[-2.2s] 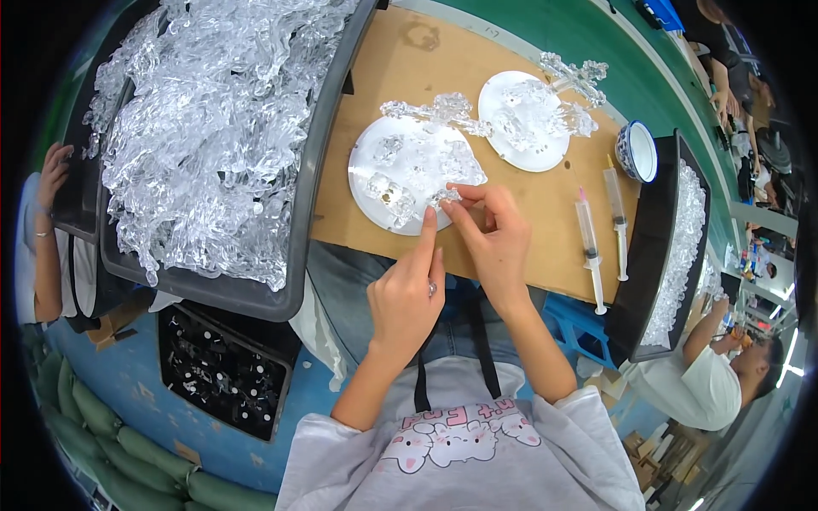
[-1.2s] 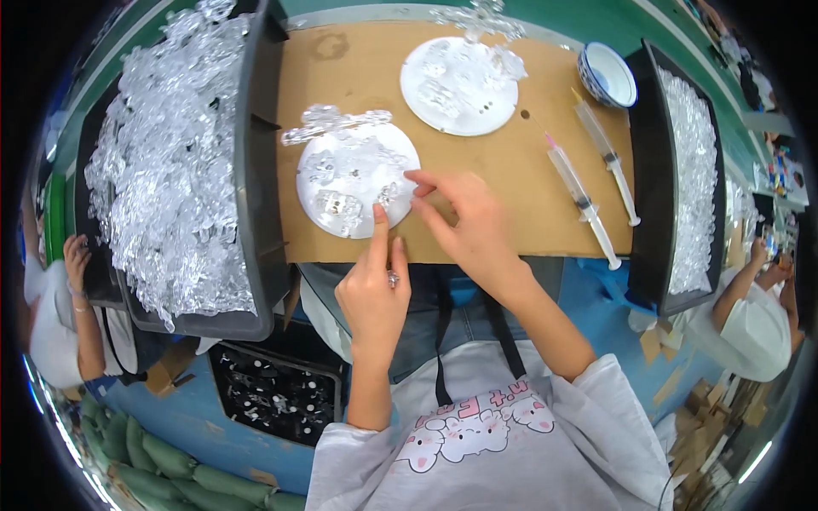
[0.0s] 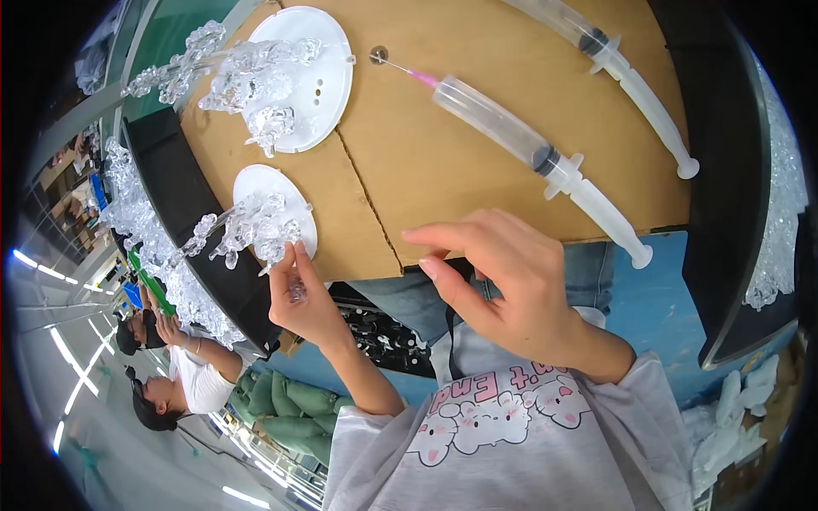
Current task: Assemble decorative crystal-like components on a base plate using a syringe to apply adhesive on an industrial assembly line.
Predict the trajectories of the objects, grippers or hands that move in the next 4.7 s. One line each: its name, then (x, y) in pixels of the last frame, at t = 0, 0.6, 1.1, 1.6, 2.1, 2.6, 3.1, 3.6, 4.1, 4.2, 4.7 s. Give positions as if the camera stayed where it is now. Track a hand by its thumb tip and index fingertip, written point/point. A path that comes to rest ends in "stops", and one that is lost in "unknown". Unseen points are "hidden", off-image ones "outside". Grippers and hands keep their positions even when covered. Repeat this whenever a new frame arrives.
small clear crystal figurine: (297, 290) (380, 288) (365, 285) (362, 240) (324, 85) (337, 78) (322, 87) stops
syringe with pink needle: (527, 147) (527, 147) (527, 147) (527, 147) (527, 147) (527, 147) (527, 147) (529, 128) (478, 162) (469, 165) (469, 161)
left hand: (302, 246)/(292, 244) (408, 298)/(369, 248) (400, 277)/(358, 251) (404, 242)/(363, 245) (366, 256)/(344, 245) (370, 258)/(355, 247) (351, 251)/(333, 239) (298, 138)/(274, 99) (326, 113)/(313, 67) (326, 113)/(311, 68) (326, 113)/(317, 79)
right hand: (436, 256)/(420, 239) (401, 299)/(383, 277) (368, 288)/(349, 254) (382, 240)/(362, 194) (350, 71)/(330, 68) (364, 59)/(343, 66) (504, 127)/(460, 88) (561, 194)/(538, 140) (519, 228)/(491, 194) (514, 228)/(487, 195) (510, 230)/(481, 189)

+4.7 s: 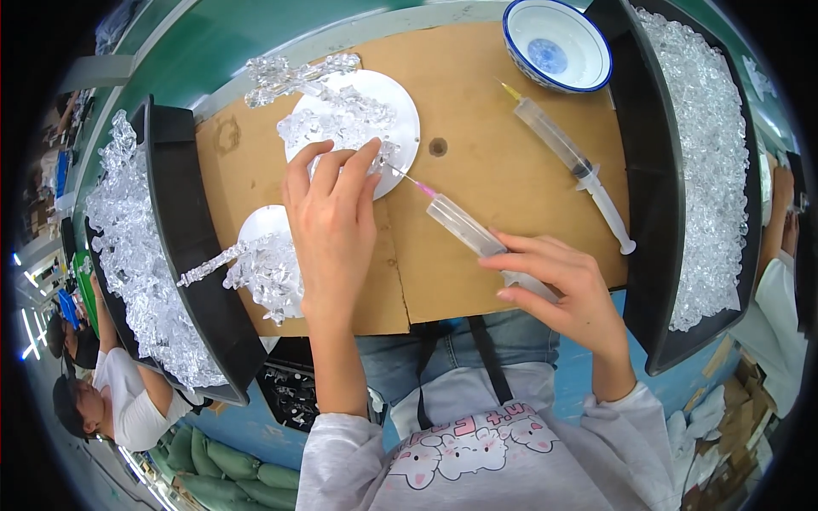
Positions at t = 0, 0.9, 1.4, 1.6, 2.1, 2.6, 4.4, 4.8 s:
syringe with pink needle: (483, 241) (488, 240) (488, 238) (486, 238) (494, 236) (492, 234) (491, 202) (491, 200)
right hand: (507, 294)/(492, 263) (524, 282)/(499, 261) (530, 287)/(506, 272) (530, 286)/(505, 272) (537, 287)/(513, 273) (529, 284)/(511, 269) (531, 258)/(511, 239) (534, 258)/(512, 240)

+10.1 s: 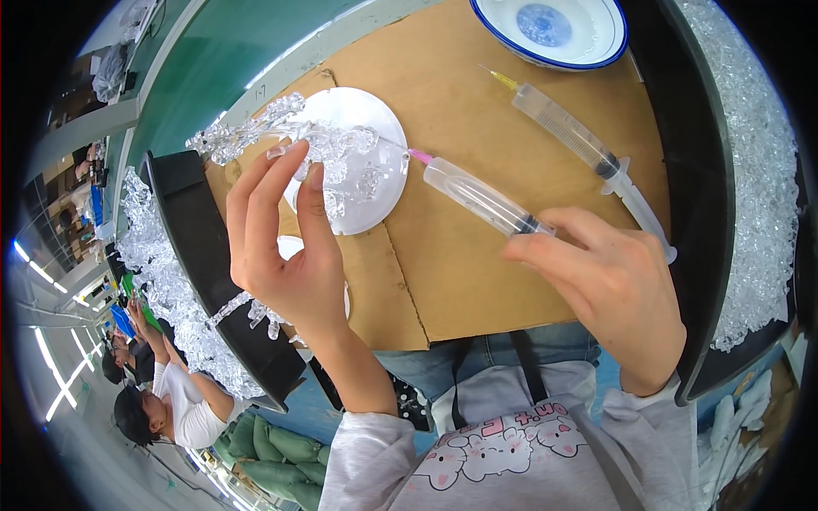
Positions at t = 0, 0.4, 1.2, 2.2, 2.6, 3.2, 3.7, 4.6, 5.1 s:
syringe with pink needle: (496, 210) (495, 209) (496, 209) (545, 249) (500, 342) (434, 318) (425, 312) stops
left hand: (312, 168)/(298, 148) (312, 167)/(298, 146) (313, 165)/(302, 145) (323, 160)/(311, 137) (295, 350)/(270, 340) (310, 302)/(278, 291) (289, 301)/(279, 293) stops
right hand: (544, 264)/(530, 251) (556, 264)/(540, 253) (548, 265)/(533, 257) (574, 307)/(560, 284) (527, 379)/(519, 362) (465, 355)/(448, 344) (457, 351)/(441, 340) (457, 356)/(431, 341) (457, 357)/(432, 343)

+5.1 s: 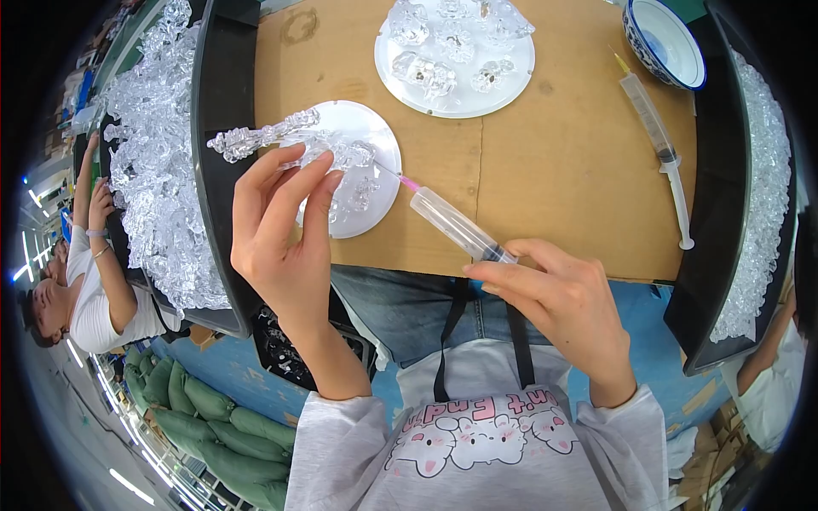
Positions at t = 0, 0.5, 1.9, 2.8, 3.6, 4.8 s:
syringe with pink needle: (472, 239) (471, 234) (491, 253) (491, 290) (469, 264) (468, 267)
left hand: (325, 176)/(320, 153) (325, 175)/(319, 154) (349, 156)/(326, 141) (348, 152)/(328, 129) (357, 202)/(352, 190) (351, 201)/(349, 191)
right hand: (499, 294)/(480, 270) (498, 292)/(480, 268) (517, 304)/(502, 285) (511, 331)/(502, 313) (490, 310)/(476, 296) (488, 315)/(478, 302)

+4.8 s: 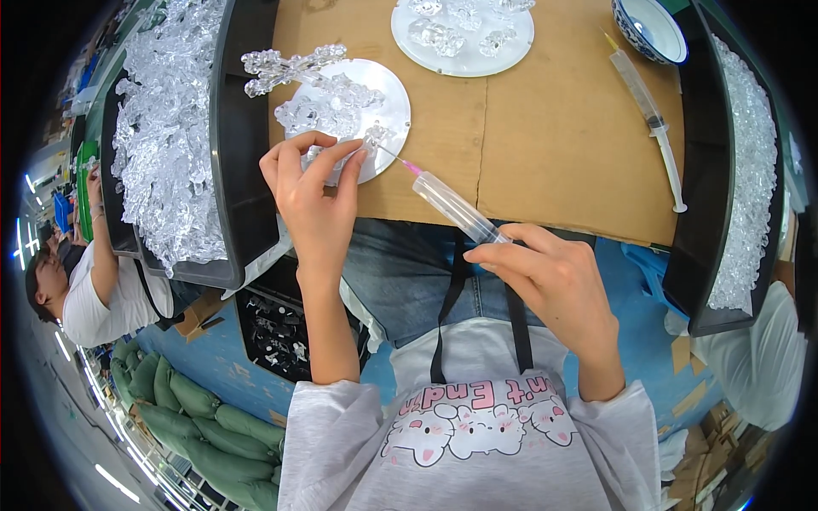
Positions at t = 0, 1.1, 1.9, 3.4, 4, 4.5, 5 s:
small clear crystal figurine: (497, 41) (497, 41) (497, 41) (497, 41) (497, 41) (497, 41) outside
syringe with pink needle: (470, 221) (516, 215) (601, 145) (610, 151) stops
white round base plate with crystal cross: (463, 22) (463, 22) (463, 22) (463, 22) (463, 22) (457, 16) outside
left hand: (357, 157)/(356, 145) (358, 154)/(355, 151) (327, 144)/(307, 125) (348, 204)/(326, 177) (368, 209)/(354, 178) (362, 218)/(346, 190) (333, 230)/(311, 202)
right hand: (491, 270)/(481, 255) (537, 267)/(525, 249) (608, 182)/(616, 139) (512, 3)/outside (519, 12)/outside outside unknown

